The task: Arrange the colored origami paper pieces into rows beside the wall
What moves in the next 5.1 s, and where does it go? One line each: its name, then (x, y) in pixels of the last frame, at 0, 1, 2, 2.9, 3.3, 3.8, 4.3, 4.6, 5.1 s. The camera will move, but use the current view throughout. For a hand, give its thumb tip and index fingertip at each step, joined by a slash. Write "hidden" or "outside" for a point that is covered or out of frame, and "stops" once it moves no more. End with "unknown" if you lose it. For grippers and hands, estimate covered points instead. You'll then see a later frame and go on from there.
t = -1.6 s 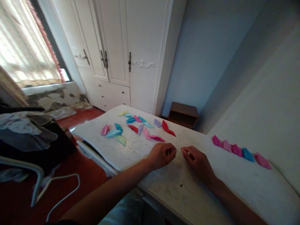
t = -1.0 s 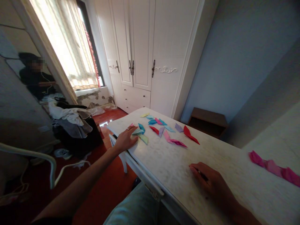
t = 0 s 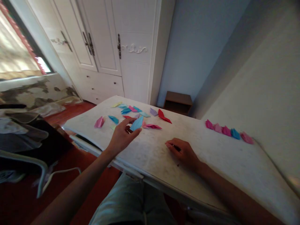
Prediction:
light blue origami piece: (137, 124) (198, 127) (252, 146) (255, 149) (254, 148) (254, 150) (259, 153) (255, 150) (255, 150)
left hand: (141, 129)/(138, 122) (206, 133)/(200, 133) (261, 153)/(247, 144) (255, 155)/(256, 155) (253, 156)/(258, 154) (254, 156)/(257, 155) (256, 156)/(265, 149) (241, 161)/(253, 156) (180, 149)/(184, 148)
right hand: (168, 145)/(165, 146) (202, 137)/(198, 140) (268, 156)/(258, 158) (258, 157)/(254, 159) (258, 157)/(253, 160) (258, 156)/(253, 160) (262, 156)/(253, 158) (260, 156)/(251, 155) (233, 151)/(227, 150)

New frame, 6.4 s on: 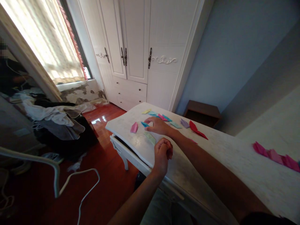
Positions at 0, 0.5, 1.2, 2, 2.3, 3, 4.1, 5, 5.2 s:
pink origami piece: (134, 128) (133, 130) (138, 132) (138, 127) (150, 126) (223, 146) outside outside outside
left hand: (168, 145)/(170, 148) (159, 142)/(161, 144) (163, 142)/(164, 144) (163, 143)/(165, 144) (166, 142)/(167, 143) (199, 156)/(201, 156) (266, 172)/(273, 175) (270, 176)/(277, 180) (270, 176)/(277, 181)
right hand: (146, 129)/(144, 124) (133, 134)/(133, 127) (136, 129)/(137, 126) (137, 130)/(134, 125) (150, 127)/(149, 127) (227, 154)/(218, 143) outside outside outside

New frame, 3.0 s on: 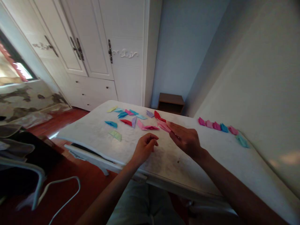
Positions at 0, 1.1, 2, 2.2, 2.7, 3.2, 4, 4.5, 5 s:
pink origami piece: (164, 126) (227, 138) (225, 136) (226, 136) (228, 137) (231, 138) stops
left hand: (156, 140)/(158, 139) (202, 137)/(206, 139) (204, 139)/(208, 141) (204, 140)/(208, 141) (203, 140)/(207, 142) (203, 140)/(207, 141) (169, 143)/(174, 143) (105, 121)/(109, 119) (109, 110)/(109, 106)
right hand: (171, 132)/(164, 125) (233, 143)/(225, 137) (230, 143)/(224, 138) (229, 142)/(225, 138) (231, 142)/(229, 139) (235, 141)/(233, 137) (175, 137)/(170, 135) (134, 139)/(129, 137) (131, 143)/(126, 141)

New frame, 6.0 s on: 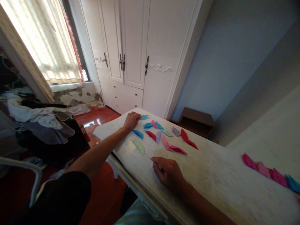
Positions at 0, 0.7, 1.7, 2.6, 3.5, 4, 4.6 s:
light blue origami piece: (144, 117) (168, 131) (290, 193) (291, 194) (293, 199) stops
left hand: (141, 117)/(141, 118) (169, 136)/(164, 136) (284, 192)/(280, 197) (298, 212)/(296, 203) (274, 200)/(279, 196) (253, 202)/(257, 200) (212, 187)/(216, 189)
right hand: (156, 165)/(150, 161) (176, 175)/(169, 168) outside outside/(284, 220) outside (299, 212)/(295, 202) (294, 220)/(278, 204)

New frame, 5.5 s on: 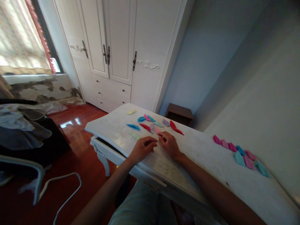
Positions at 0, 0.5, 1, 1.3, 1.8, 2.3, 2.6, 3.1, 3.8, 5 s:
dark blue origami piece: (141, 119) (141, 119) (141, 119) (139, 119) (146, 120) (156, 136) (164, 142) (208, 143) (229, 152) (229, 149)
left hand: (156, 143)/(158, 142) (156, 144)/(159, 143) (157, 144)/(160, 143) (156, 144)/(159, 143) (150, 137)/(152, 136) (154, 135)/(154, 136) (162, 139)/(161, 141) (200, 157)/(199, 156) (210, 159)/(214, 162) (210, 162)/(213, 165)
right hand: (160, 137)/(156, 135) (154, 123)/(152, 119) (146, 120)/(140, 116) (142, 121)/(137, 119) (143, 123)/(144, 116) (154, 141)/(154, 134) (164, 142)/(162, 139) (212, 141)/(207, 142) (231, 149)/(229, 147) (216, 153)/(218, 148)

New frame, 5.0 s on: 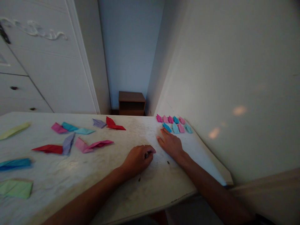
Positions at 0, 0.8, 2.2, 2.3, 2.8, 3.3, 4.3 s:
blue origami piece: (15, 164) (15, 164) (15, 164) (15, 164) (15, 164) (15, 164) (3, 163)
left hand: (152, 155)/(156, 154) (152, 155)/(155, 155) (139, 150)/(144, 148) (137, 151)/(141, 148) (102, 153)/(108, 149) (53, 167)/(61, 155) outside
right hand: (158, 137)/(160, 130) (163, 133)/(168, 128) (144, 147)/(143, 147) (144, 148)/(142, 149) (143, 152)/(141, 153) (142, 155)/(141, 155) (142, 159)/(140, 159)

